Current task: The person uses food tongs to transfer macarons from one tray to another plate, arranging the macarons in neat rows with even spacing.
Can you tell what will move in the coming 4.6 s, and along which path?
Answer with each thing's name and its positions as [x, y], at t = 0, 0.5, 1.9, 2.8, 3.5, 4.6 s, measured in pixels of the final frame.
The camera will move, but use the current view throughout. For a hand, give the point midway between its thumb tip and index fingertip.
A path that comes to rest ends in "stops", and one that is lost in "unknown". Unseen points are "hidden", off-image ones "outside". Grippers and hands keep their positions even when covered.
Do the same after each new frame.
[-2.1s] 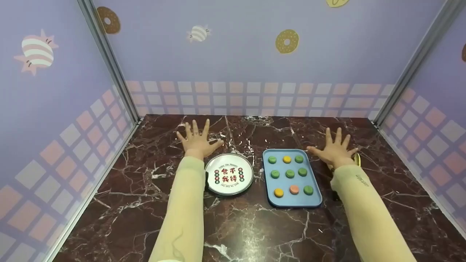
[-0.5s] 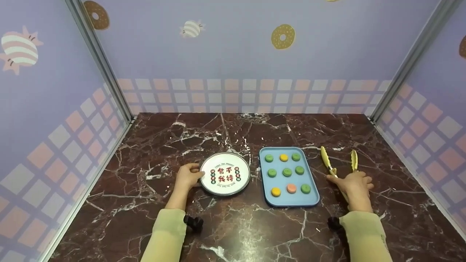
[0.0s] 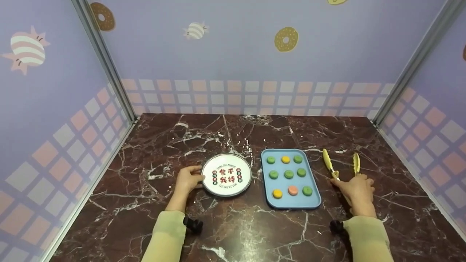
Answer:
yellow food tongs: [346, 172] [347, 172] [319, 160] [293, 162] [293, 163] [289, 161]
right hand: [343, 177] [347, 176] [317, 167] [294, 168] [293, 171] [290, 169]

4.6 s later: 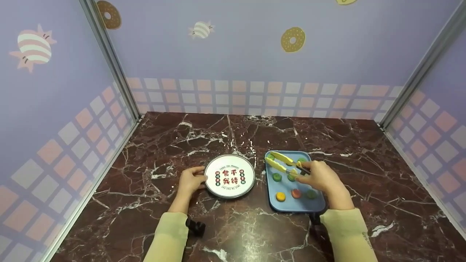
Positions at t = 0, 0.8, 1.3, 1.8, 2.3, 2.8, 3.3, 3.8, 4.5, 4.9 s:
yellow food tongs: [295, 167] [264, 167] [247, 168] [242, 173] [243, 173] [243, 173] [249, 171] [262, 170] [294, 163] [304, 166]
green macaron: [270, 157] [240, 157] [225, 162] [219, 166] stops
right hand: [294, 172] [265, 170] [249, 171] [242, 173] [241, 174] [242, 173] [249, 174] [263, 173] [292, 168] [302, 169]

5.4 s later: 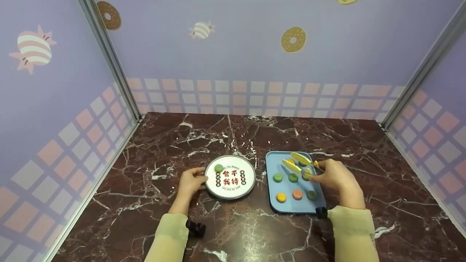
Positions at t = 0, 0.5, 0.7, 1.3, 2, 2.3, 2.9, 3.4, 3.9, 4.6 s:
yellow food tongs: [309, 167] [310, 168] [310, 168] [310, 168] [309, 168] [305, 167] [288, 169] [265, 167] [252, 166] [250, 167]
yellow macaron: [291, 162] [291, 162] [291, 161] [290, 161] [287, 160] [282, 159] [265, 162] [244, 162] [232, 164] [229, 166]
right hand: [309, 170] [309, 171] [309, 173] [309, 171] [307, 170] [303, 171] [288, 172] [267, 173] [256, 171] [255, 171]

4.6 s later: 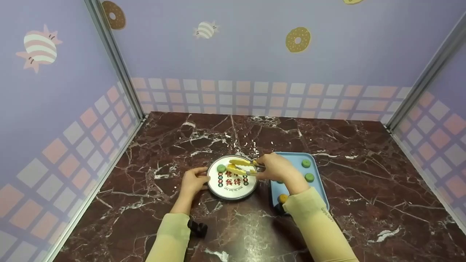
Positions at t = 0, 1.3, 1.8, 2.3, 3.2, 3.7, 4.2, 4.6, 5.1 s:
yellow food tongs: [253, 167] [273, 169] [297, 170] [324, 172] [330, 170] [329, 170] [330, 170] [328, 168] [315, 165]
green macaron: hidden hidden hidden [306, 163] [306, 163] [306, 162] [306, 162] [303, 160] [289, 157]
right hand: [257, 172] [273, 171] [297, 172] [323, 174] [329, 175] [330, 175] [330, 176] [327, 173] [314, 168]

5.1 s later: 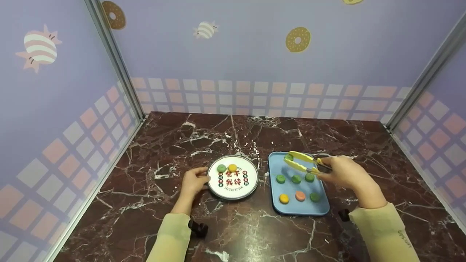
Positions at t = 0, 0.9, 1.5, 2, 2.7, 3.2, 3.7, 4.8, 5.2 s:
yellow food tongs: [315, 165] [283, 165] [268, 168] [266, 169] [267, 170] [275, 170] [296, 178] [309, 186] [310, 186]
green macaron: [289, 157] [258, 159] [243, 164] stops
right hand: [314, 168] [284, 167] [270, 172] [268, 174] [269, 174] [276, 175] [296, 179] [309, 186] [309, 187]

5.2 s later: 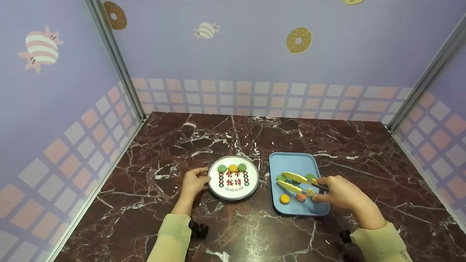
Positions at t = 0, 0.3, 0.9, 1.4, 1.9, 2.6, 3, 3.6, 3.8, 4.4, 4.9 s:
yellow food tongs: [310, 187] [310, 187] [310, 184] [297, 180] [276, 178] [255, 178] [249, 178] [248, 178] [248, 177] [259, 177] [276, 179]
green macaron: [281, 178] [281, 178] [279, 175] [266, 173] [247, 172] [226, 175] [221, 176] stops
right hand: [310, 188] [309, 187] [309, 184] [296, 182] [277, 179] [255, 180] [251, 182] [249, 181] [249, 180] [258, 176] [276, 179]

